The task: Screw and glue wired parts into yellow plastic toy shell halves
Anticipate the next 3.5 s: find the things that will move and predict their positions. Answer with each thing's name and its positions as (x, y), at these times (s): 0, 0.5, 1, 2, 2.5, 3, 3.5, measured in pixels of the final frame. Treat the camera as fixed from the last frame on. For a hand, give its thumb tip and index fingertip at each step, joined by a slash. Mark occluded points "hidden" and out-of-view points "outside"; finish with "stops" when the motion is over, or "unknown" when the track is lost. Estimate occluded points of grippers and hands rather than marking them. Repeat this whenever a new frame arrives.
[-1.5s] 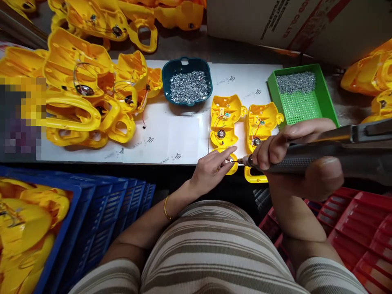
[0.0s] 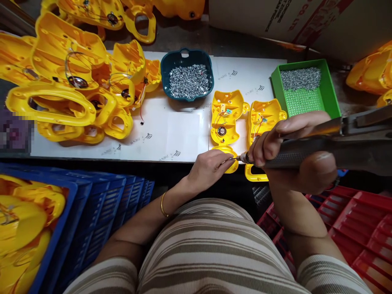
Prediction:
grey electric screwdriver: (322, 147) (330, 113) (313, 104) (342, 89) (357, 110) (380, 131) hidden
small silver screw: (233, 158) (234, 128) hidden hidden hidden hidden hidden
left hand: (234, 162)/(234, 161) (230, 160)/(218, 133) (232, 161)/(219, 134) (232, 162)/(224, 133) (195, 88)/(197, 85) (192, 74)/(193, 75) (231, 157)/(236, 152)
right hand: (321, 161)/(284, 131) (304, 115)/(289, 99) (276, 114)/(268, 96) (261, 119)/(256, 99) (349, 125)/(322, 98) (354, 152)/(320, 123) unknown

